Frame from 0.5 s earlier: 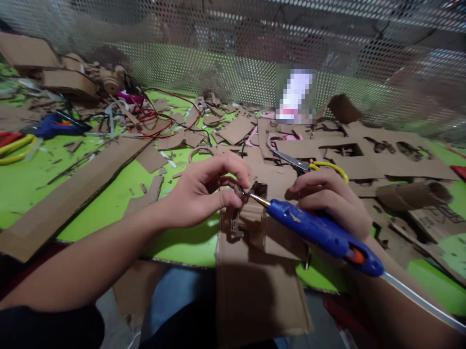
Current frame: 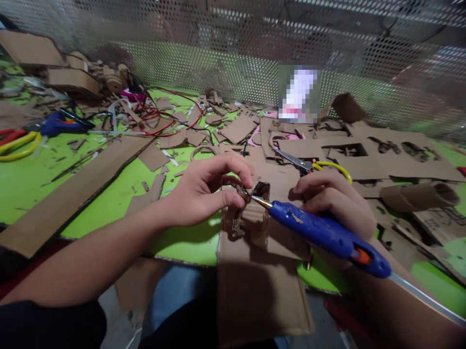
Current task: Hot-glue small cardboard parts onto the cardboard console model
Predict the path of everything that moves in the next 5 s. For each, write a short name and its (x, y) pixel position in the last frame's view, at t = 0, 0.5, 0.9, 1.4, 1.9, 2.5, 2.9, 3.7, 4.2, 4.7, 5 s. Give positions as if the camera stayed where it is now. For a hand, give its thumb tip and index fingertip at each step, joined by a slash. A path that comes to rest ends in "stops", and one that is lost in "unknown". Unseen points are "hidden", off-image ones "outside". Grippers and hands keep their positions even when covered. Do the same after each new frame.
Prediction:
blue hot glue gun: (328, 238) (329, 237) (328, 238) (329, 239) (331, 239) (330, 239) (329, 239) (328, 238) (339, 220) (331, 218) (332, 218)
right hand: (299, 209)/(304, 217) (297, 209)/(309, 219) (297, 206)/(308, 218) (299, 208)/(311, 220) (300, 201)/(313, 219) (302, 201)/(314, 219) (300, 202)/(312, 219) (307, 207)/(315, 221) (306, 209)/(320, 209) (301, 211)/(318, 210) (299, 215)/(316, 211)

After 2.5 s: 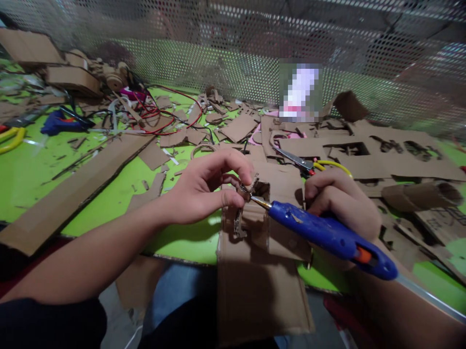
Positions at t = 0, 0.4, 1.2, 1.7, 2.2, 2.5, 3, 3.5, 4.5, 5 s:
blue hot glue gun: (331, 238) (330, 239) (329, 238) (340, 220) (333, 217) (333, 218) (333, 218) stops
left hand: (253, 210)/(247, 188) (252, 207)/(246, 186) (251, 204)/(247, 184) (248, 202)/(245, 184) (249, 205)/(247, 185) (252, 209)/(249, 188) (251, 210)/(248, 186) (250, 208)/(247, 186) (249, 206)/(247, 185) (249, 204)/(246, 185)
right hand: (303, 201)/(315, 218) (300, 201)/(313, 219) (308, 206)/(316, 221) (307, 208)/(321, 208) (302, 210)/(319, 209) (299, 214)/(317, 210) (302, 218)/(324, 211) (304, 218)/(326, 211) (303, 217)/(328, 213) (302, 218)/(330, 214)

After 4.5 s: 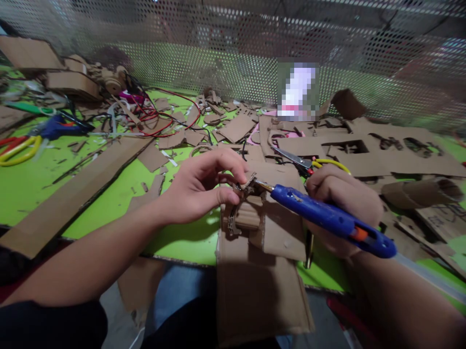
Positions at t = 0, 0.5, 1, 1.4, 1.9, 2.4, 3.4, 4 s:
blue hot glue gun: (333, 219) (332, 219) (329, 220) (327, 221) (354, 197) (361, 189) (333, 229) (333, 228)
small curved cardboard part: (239, 187) (238, 187) (238, 187) (238, 186) (239, 185) (239, 186) (239, 193) (238, 197)
left hand: (245, 206)/(242, 185) (245, 204)/(241, 186) (245, 203)/(241, 184) (246, 201)/(240, 184) (244, 203)/(239, 183) (244, 203)/(239, 181) (249, 213)/(243, 190) (249, 215)/(244, 193)
right hand: (301, 216)/(325, 212) (300, 217)/(327, 212) (304, 215)/(324, 212) (304, 212)/(325, 213) (314, 198)/(326, 175) (320, 189)/(350, 181) (298, 211)/(299, 214) (302, 223)/(306, 217)

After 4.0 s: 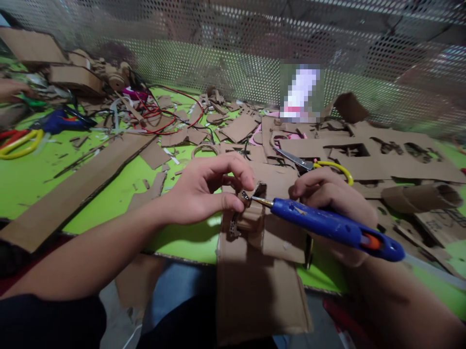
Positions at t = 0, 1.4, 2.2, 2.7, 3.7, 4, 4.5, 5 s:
blue hot glue gun: (336, 229) (342, 229) (343, 227) (341, 225) (341, 220) (342, 218) (343, 214) (338, 196)
right hand: (305, 224)/(308, 218) (310, 234)/(319, 220) (310, 235)/(321, 219) (312, 232)/(324, 219) (313, 229)/(328, 217) (306, 222)/(328, 213) (307, 216)/(329, 210) (308, 198)/(316, 191)

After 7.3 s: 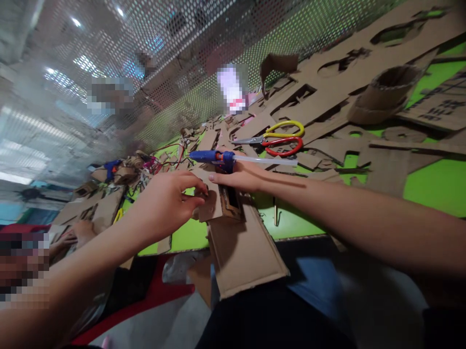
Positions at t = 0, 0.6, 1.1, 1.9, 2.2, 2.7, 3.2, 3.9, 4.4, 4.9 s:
blue hot glue gun: (214, 159) (214, 159) (214, 159) (213, 160) (214, 160) (214, 160) (213, 161) (234, 145) (250, 134) (246, 143)
left hand: (204, 196)/(207, 197) (202, 195)/(208, 195) (200, 195)/(208, 197) (202, 194)/(208, 197) (201, 196)/(208, 200) (197, 194)/(208, 201) (200, 194)/(207, 201) (199, 193)/(208, 202) (195, 198)/(210, 205) (195, 195)/(209, 200)

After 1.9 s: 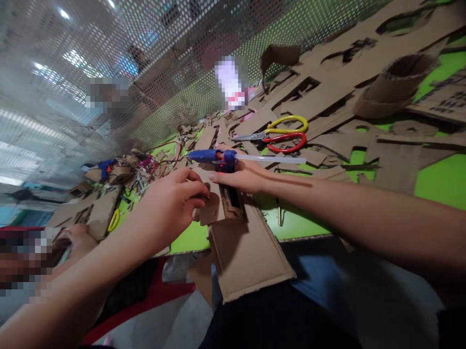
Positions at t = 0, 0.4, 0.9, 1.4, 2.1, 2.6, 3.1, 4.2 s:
blue hot glue gun: (213, 158) (214, 158) (214, 158) (213, 158) (235, 142) (251, 130) (248, 139) (246, 138)
left hand: (202, 195)/(208, 198) (201, 197)/(209, 200) (197, 195)/(208, 202) (200, 195)/(208, 202) (199, 194)/(209, 202) (194, 198)/(211, 206) stops

